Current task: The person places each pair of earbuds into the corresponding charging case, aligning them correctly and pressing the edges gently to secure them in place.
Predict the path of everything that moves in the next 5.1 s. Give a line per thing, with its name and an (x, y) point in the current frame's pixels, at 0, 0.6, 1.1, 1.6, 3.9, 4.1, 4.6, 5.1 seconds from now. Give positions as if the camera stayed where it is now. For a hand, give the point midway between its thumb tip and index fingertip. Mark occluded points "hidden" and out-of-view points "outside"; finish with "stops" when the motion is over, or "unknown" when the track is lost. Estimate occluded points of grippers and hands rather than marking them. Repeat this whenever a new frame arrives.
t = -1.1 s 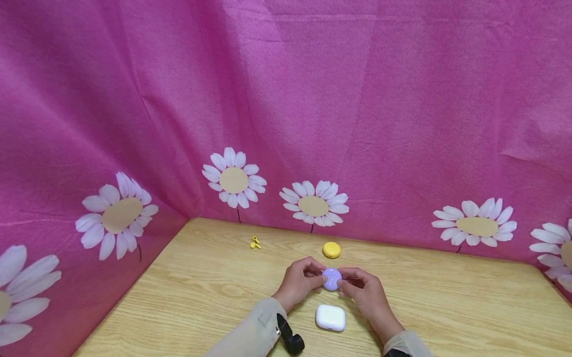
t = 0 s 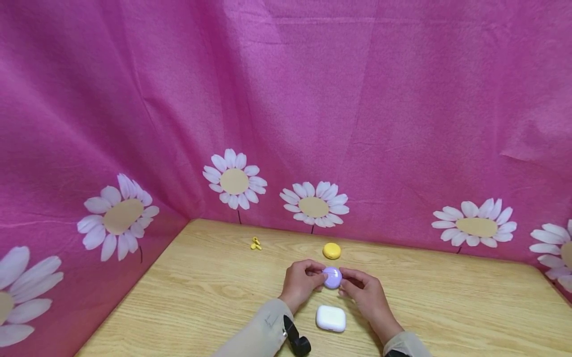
left hand: (328, 268) (330, 269) (330, 269) (330, 269) (325, 240) stops
right hand: (341, 272) (340, 274) (339, 273) (338, 274) (349, 241) stops

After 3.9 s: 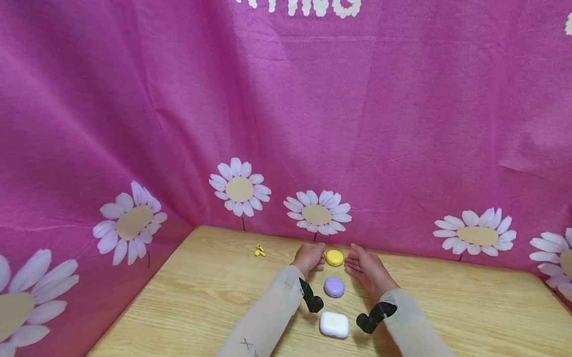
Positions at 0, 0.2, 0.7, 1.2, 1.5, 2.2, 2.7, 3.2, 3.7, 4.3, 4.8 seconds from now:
yellow earbud case: (334, 258) (334, 258) (334, 258) (334, 255) (333, 251) (336, 252) (338, 248) (339, 247) stops
left hand: (328, 247) (326, 247) (327, 249) (328, 248) (329, 242) (332, 245) (334, 240) (335, 238) (339, 238) stops

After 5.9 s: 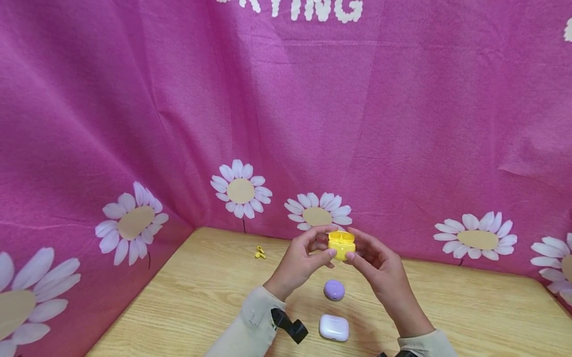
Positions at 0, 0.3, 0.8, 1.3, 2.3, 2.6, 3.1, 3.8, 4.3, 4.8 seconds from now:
yellow earbud: (260, 256) (260, 256) (260, 256) (260, 256) (259, 254) (259, 254) (259, 255) (266, 261) (268, 258) (281, 237)
left hand: (338, 238) (338, 237) (338, 238) (336, 237) (272, 244) (266, 248) (265, 250) (269, 258) (270, 257) (284, 236)
right hand: (349, 240) (349, 241) (346, 249) stops

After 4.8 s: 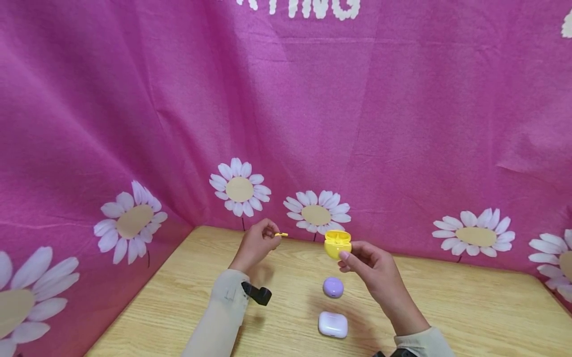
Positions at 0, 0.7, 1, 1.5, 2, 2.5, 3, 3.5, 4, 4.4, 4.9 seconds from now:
yellow earbud case: (338, 245) (334, 247) (330, 250) stops
yellow earbud: (280, 235) (303, 230) (310, 236) (316, 241) (318, 243) (320, 245) hidden hidden hidden hidden hidden
left hand: (283, 234) (306, 228) (314, 233) (321, 238) (324, 241) (324, 243) (324, 243) (324, 243) (324, 244) (325, 246) (321, 241)

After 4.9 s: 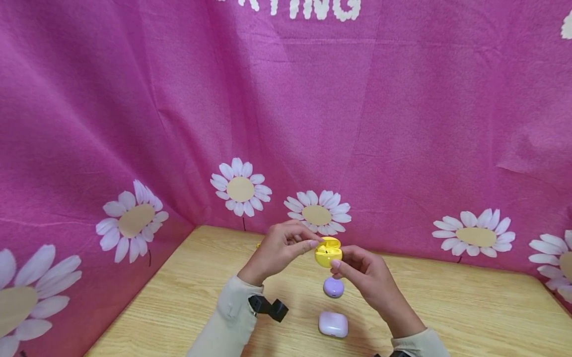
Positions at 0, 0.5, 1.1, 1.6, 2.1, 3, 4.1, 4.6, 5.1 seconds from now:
yellow earbud: hidden hidden hidden hidden hidden hidden (305, 232) (320, 236) (325, 243)
left hand: (321, 240) (301, 229) (276, 231) (275, 245) (267, 254) (270, 259) (310, 224) (323, 231) (328, 241)

